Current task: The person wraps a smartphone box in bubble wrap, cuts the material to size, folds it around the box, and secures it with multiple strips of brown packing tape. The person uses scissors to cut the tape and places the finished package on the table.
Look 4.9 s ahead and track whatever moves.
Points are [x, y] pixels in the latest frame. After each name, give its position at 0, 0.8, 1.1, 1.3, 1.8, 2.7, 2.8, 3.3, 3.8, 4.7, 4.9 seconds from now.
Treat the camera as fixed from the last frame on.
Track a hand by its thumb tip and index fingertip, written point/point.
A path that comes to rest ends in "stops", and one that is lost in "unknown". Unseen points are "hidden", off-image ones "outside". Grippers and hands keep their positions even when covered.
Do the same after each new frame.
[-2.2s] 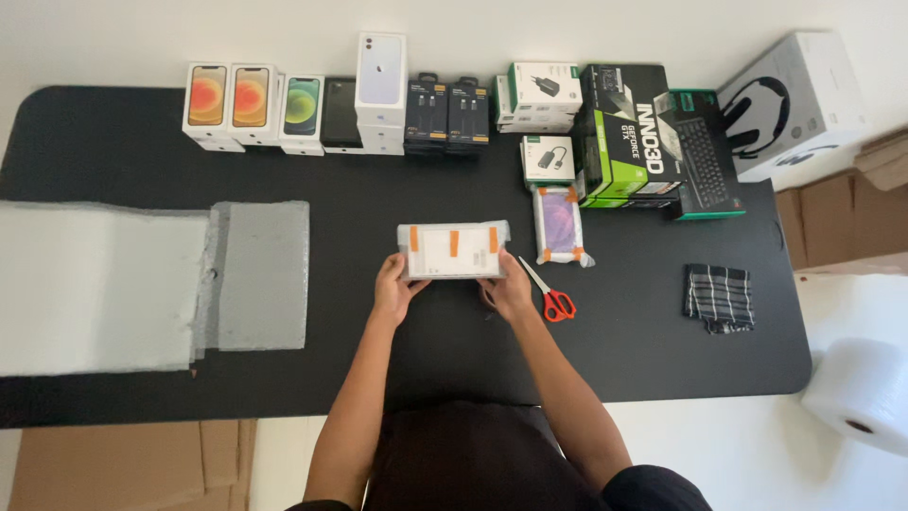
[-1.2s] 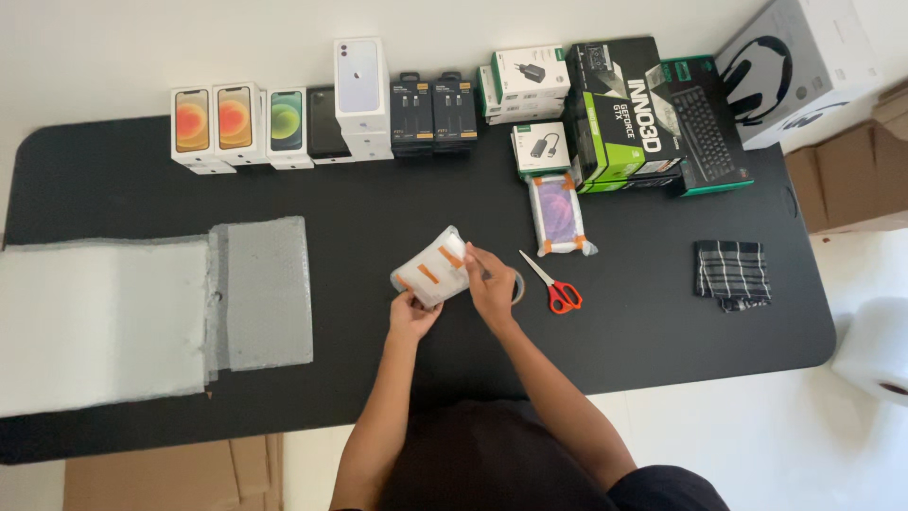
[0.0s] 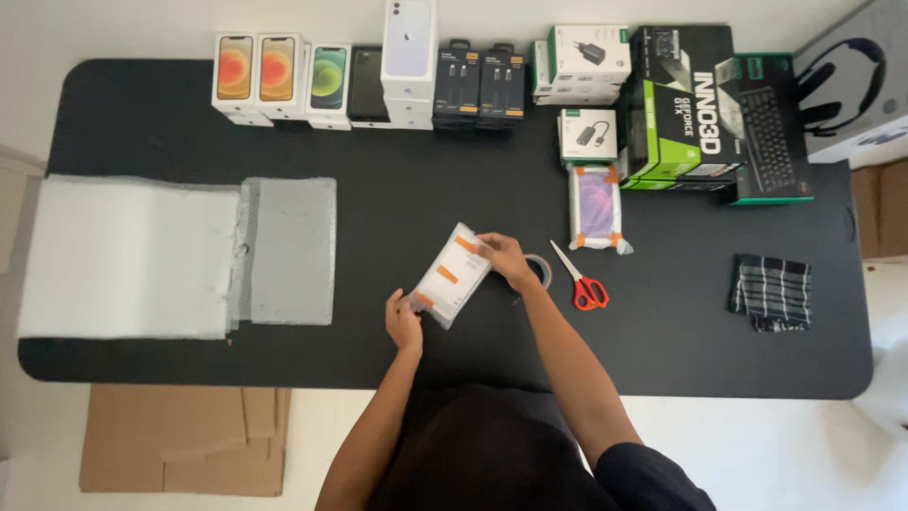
bubble-wrapped white phone box: [451, 274] [452, 282] [446, 294] stops
roll of brown packing tape: [533, 273] [524, 287] [535, 292] [533, 293] [518, 305] [386, 367] [382, 372] [392, 370] [453, 356] [495, 334] [475, 326]
left hand: [403, 299]/[397, 292] [422, 299]/[416, 283] [520, 310]/[527, 290] [515, 307]/[522, 297] [494, 281]/[490, 270] [420, 311]/[418, 301] [423, 317]/[421, 305] [435, 311]/[433, 300] [482, 297]/[473, 297] [488, 244]/[480, 226] [475, 231]/[474, 227]
right hand: [472, 246]/[473, 235] [525, 245]/[521, 240] [540, 289]/[556, 285] [534, 299]/[542, 292] [519, 286]/[529, 249] [458, 302]/[457, 306] [455, 306]/[459, 312] [463, 289]/[470, 287] [482, 263]/[491, 262] [491, 242]/[494, 245] [483, 245]/[482, 234]

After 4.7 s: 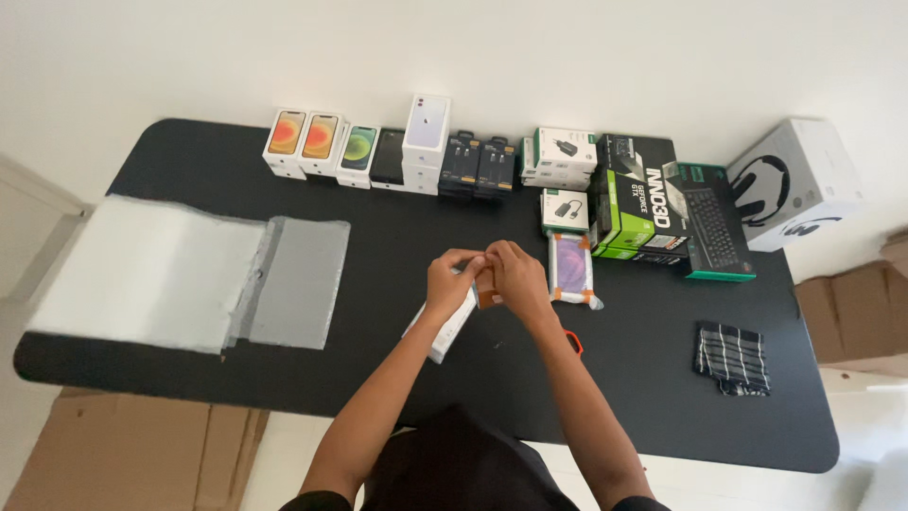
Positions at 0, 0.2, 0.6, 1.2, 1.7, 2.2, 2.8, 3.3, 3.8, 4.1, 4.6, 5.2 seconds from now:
roll of brown packing tape: [488, 282] [479, 274] [467, 263] [491, 276] [524, 302] [525, 298] [477, 303] [485, 305] [489, 301] [493, 309] [506, 344] [515, 352]
red-handled scissors: [572, 339] [572, 339] [572, 339] [572, 339] [556, 329] [553, 331] [544, 303] [532, 301] [541, 300] [548, 304] [557, 351] [555, 357]
cut strip of brown tape: hidden hidden hidden hidden hidden hidden hidden hidden hidden hidden [538, 312] [548, 328]
left hand: [485, 260]/[480, 246] [476, 249]/[475, 248] [462, 237]/[461, 235] [496, 271]/[493, 251] [532, 297]/[536, 279] [534, 293]/[535, 271] [482, 297]/[487, 276] [489, 299]/[498, 279] [495, 296]/[504, 278] [498, 307]/[512, 276] [518, 349]/[540, 310] [542, 349]/[551, 324]
right hand: [488, 255]/[490, 259] [482, 252]/[481, 245] [463, 262]/[467, 261] [487, 278]/[491, 274] [557, 329]/[558, 326] [558, 348]/[569, 341] [553, 328]/[545, 306] [536, 325]/[532, 303] [547, 320]/[541, 303] [555, 327]/[553, 310] [560, 374]/[573, 364] [552, 336]/[557, 322]

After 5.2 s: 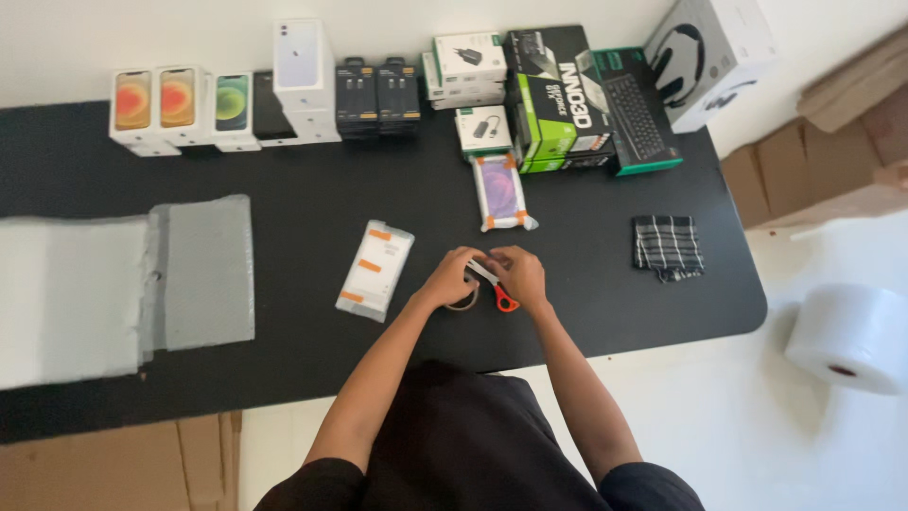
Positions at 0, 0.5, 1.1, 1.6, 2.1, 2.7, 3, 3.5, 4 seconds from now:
bubble-wrapped white phone box: [375, 271] [362, 273] [367, 259] [370, 264] [357, 260] [365, 263] [363, 263] [369, 261] [373, 260]
cut strip of brown tape: [482, 260] [440, 241] [404, 235] [389, 236] [394, 227] [375, 233] [387, 239] [396, 244] [409, 230]
left hand: [479, 284]/[484, 255] [404, 259]/[397, 240] [373, 279]/[360, 262] [362, 283]/[355, 260] [375, 276]/[335, 236] [370, 258]/[367, 254] [363, 258]/[361, 254] [362, 259]/[361, 255] [365, 260]/[369, 252]
right hand: [488, 267]/[490, 251] [444, 254]/[442, 252] [395, 254]/[405, 245] [386, 276]/[391, 243] [382, 275]/[392, 233] [379, 263]/[376, 234] [384, 255]/[384, 249] [396, 253]/[395, 257] [398, 254]/[412, 242]

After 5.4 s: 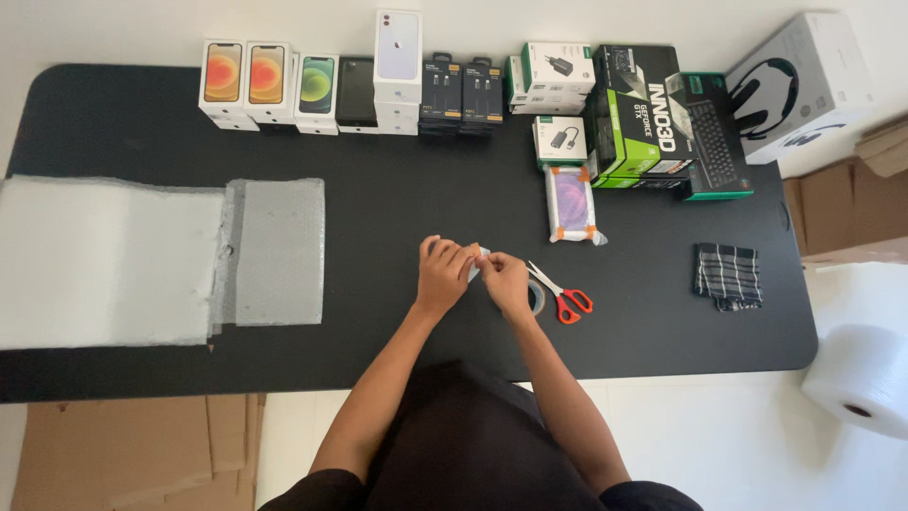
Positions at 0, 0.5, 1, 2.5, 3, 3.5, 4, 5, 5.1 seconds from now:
bubble-wrapped white phone box: [475, 263] [476, 262] [476, 261] [464, 262] [455, 263] [462, 271] [464, 272] [472, 281] [472, 281]
cut strip of brown tape: [480, 257] [479, 251] [479, 253] [475, 255] [475, 251] [487, 244] [491, 248] [503, 253] [503, 253]
left hand: [475, 255]/[471, 254] [472, 256]/[478, 253] [470, 256]/[475, 256] [460, 248]/[466, 238] [447, 270]/[427, 228] [439, 298]/[430, 274] [460, 299]/[461, 278] [496, 274]/[518, 260] [497, 277]/[517, 263]
right hand: [480, 257]/[478, 260] [483, 263]/[477, 264] [484, 266]/[478, 266] [473, 262]/[470, 236] [472, 265]/[466, 241] [490, 258]/[497, 241] [529, 307]/[539, 296] [534, 291]/[529, 281] [534, 295]/[531, 287]

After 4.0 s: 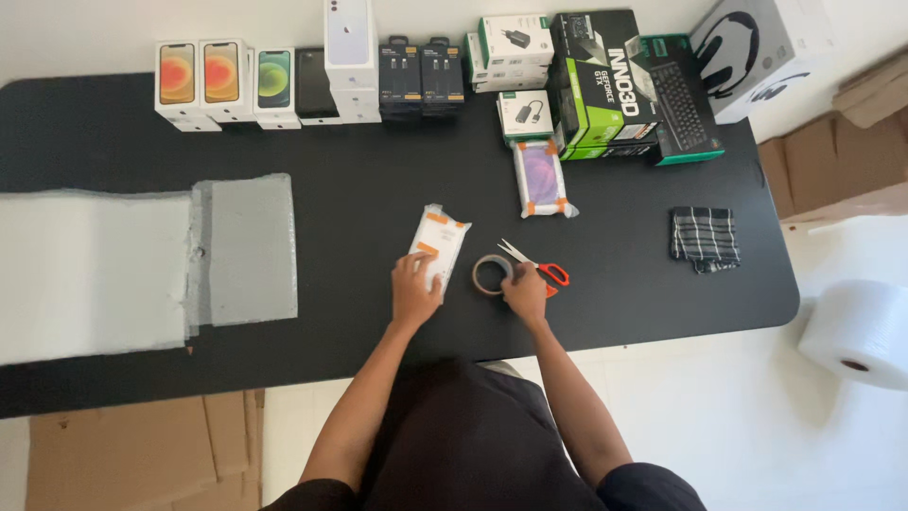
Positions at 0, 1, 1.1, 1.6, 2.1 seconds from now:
left hand: [434, 278]/[432, 257] [460, 246]/[480, 230] [461, 249]/[480, 233] [477, 255]/[488, 239] [484, 254]/[482, 241]
right hand: [507, 281]/[517, 270] [496, 258]/[489, 248] [496, 262]/[491, 254] [507, 246]/[506, 247] [513, 234]/[511, 236]

